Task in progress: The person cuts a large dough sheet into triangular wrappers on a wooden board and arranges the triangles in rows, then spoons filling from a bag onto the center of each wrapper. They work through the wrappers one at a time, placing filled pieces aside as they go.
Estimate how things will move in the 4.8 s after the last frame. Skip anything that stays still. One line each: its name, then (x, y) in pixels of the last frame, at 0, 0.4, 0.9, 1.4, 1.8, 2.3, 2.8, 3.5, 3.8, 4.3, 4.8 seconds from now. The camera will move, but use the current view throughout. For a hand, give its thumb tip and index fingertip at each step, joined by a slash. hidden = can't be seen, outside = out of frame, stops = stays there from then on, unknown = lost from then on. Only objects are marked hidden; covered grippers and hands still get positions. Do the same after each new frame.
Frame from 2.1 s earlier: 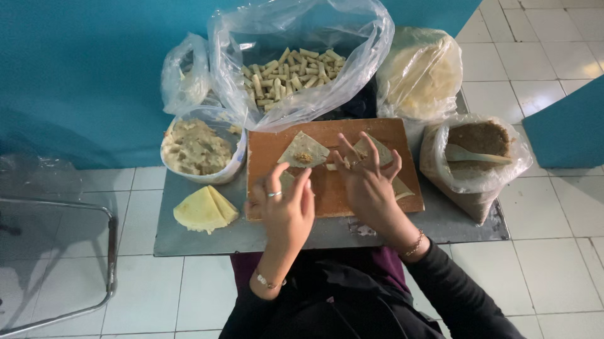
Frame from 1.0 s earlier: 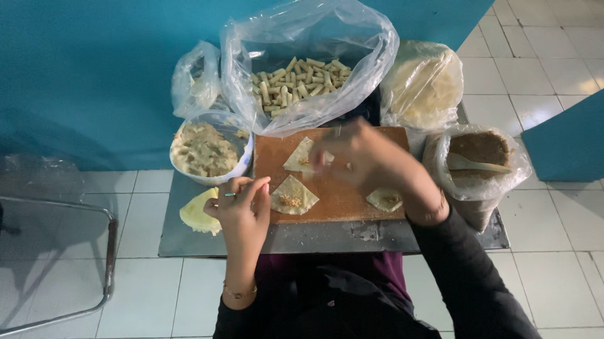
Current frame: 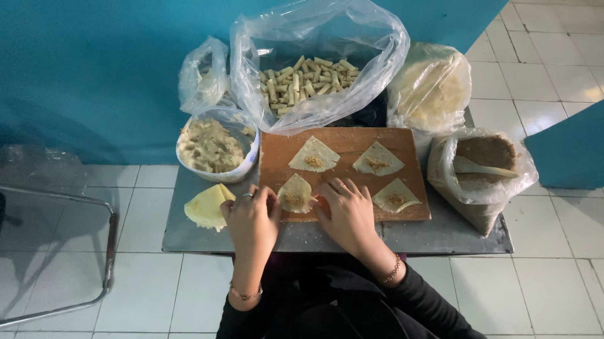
left hand: (276, 199)/(272, 201) (290, 198)/(286, 194) (293, 199)/(294, 184) (292, 219)/(293, 200) (290, 206)/(294, 199) (293, 204)/(290, 197) (295, 201)/(287, 200) (295, 198)/(288, 196) (297, 201)/(288, 197) (302, 195)/(289, 189) (295, 204)/(289, 198)
right hand: (313, 204)/(317, 195) (309, 203)/(311, 186) (302, 209)/(304, 178) (306, 208)/(305, 182) (300, 219)/(303, 194) (306, 201)/(304, 196) (321, 215)/(305, 183) (327, 228)/(307, 188) (323, 225)/(310, 199) (301, 206)/(301, 198) (303, 208)/(303, 199)

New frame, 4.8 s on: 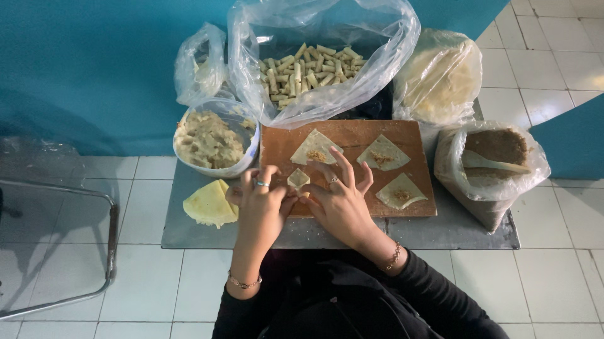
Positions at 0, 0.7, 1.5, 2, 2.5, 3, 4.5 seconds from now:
left hand: (296, 198)/(291, 192) (295, 198)/(291, 193) (297, 194)/(291, 192) (297, 191)/(291, 190) (296, 193)/(288, 189) (293, 191)/(294, 186) (288, 185)/(292, 169)
right hand: (304, 202)/(305, 193) (305, 205)/(309, 193) (309, 197)/(312, 188) (310, 198)/(305, 198) (307, 195)/(305, 189) (306, 199)/(305, 189) (309, 182)/(301, 172)

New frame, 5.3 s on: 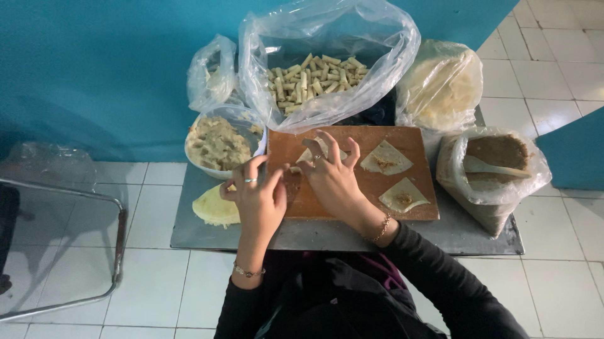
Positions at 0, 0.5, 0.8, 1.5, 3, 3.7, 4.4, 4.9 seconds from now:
triangular dough wrapper with filling: (296, 169) (358, 78) hidden hidden hidden hidden hidden hidden
left hand: (280, 184)/(285, 168) (292, 174)/(294, 168) (297, 164)/(289, 164) (306, 156)/(301, 160) (313, 176)/(316, 162) (319, 163)/(316, 160) (327, 159)/(311, 162) (316, 162)/(312, 157)
right hand: (311, 174)/(303, 165) (367, 73)/(355, 66) (382, 132)/(369, 118) (336, 155)/(341, 150) (333, 172)/(323, 139) (329, 166)/(327, 135) (332, 160)/(329, 153) (330, 166)/(322, 159)

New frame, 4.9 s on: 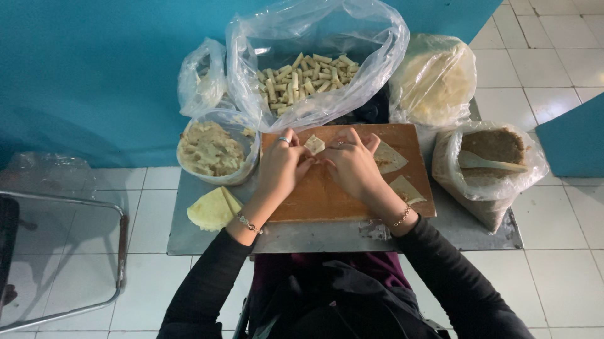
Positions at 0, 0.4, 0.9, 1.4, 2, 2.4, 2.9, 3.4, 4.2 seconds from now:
triangular dough wrapper with filling: (314, 148) (313, 148) (312, 145) (312, 146) (313, 146) (314, 143) (312, 143) (311, 140) (309, 135)
left hand: (312, 162)/(308, 157) (309, 165)/(307, 160) (301, 159)/(305, 152) (308, 157)/(299, 153) (306, 155)/(300, 153) (304, 157)/(305, 150) (300, 160)/(304, 156) (302, 157)/(303, 143) (295, 169)/(300, 150)
right hand: (326, 165)/(318, 159) (328, 163)/(319, 158) (320, 165)/(320, 150) (322, 161)/(318, 156) (325, 160)/(317, 157) (328, 158)/(317, 148) (324, 156)/(320, 149) (324, 156)/(316, 140) (324, 143)/(308, 127)

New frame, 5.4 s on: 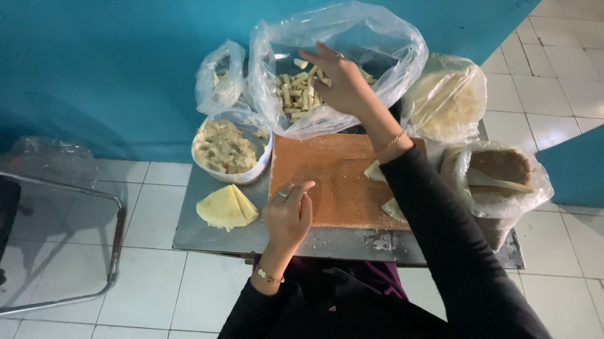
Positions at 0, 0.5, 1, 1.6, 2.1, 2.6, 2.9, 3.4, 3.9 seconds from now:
triangular dough wrapper with filling: (393, 209) (393, 209) (405, 208) (412, 205) (409, 204) (406, 202) stops
left hand: (304, 193)/(312, 182) (342, 203)/(342, 193) (380, 211)/(376, 206) (402, 208)/(397, 205) (393, 218)/(398, 210) (395, 219)/(399, 210) (388, 218)/(396, 210) (389, 221)/(385, 218) (397, 214)/(390, 211)
right hand: (313, 79)/(299, 48) (423, 182)/(420, 163) (420, 218)/(427, 213) (419, 214)/(427, 196) (419, 211)/(434, 191) (420, 218)/(430, 196) (417, 220)/(428, 193) (408, 225)/(417, 196) (405, 215)/(414, 207)

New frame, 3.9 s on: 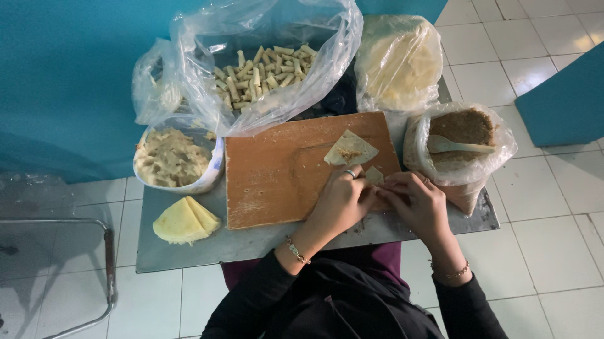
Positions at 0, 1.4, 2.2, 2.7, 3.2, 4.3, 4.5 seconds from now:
triangular dough wrapper with filling: (374, 179) (375, 177) (374, 175) (373, 175) (374, 173) (374, 163) (363, 151)
left hand: (374, 191)/(367, 189) (368, 188)/(376, 176) (372, 184)/(362, 179) (362, 189)/(364, 185) (363, 189)/(365, 185) (358, 182)/(363, 162) (355, 182)/(362, 165)
right hand: (384, 190)/(391, 180) (390, 193)/(386, 184) (382, 184)/(385, 175) (384, 184)/(384, 173) (384, 186)/(381, 178) (387, 179)/(378, 157) (388, 181)/(376, 158)

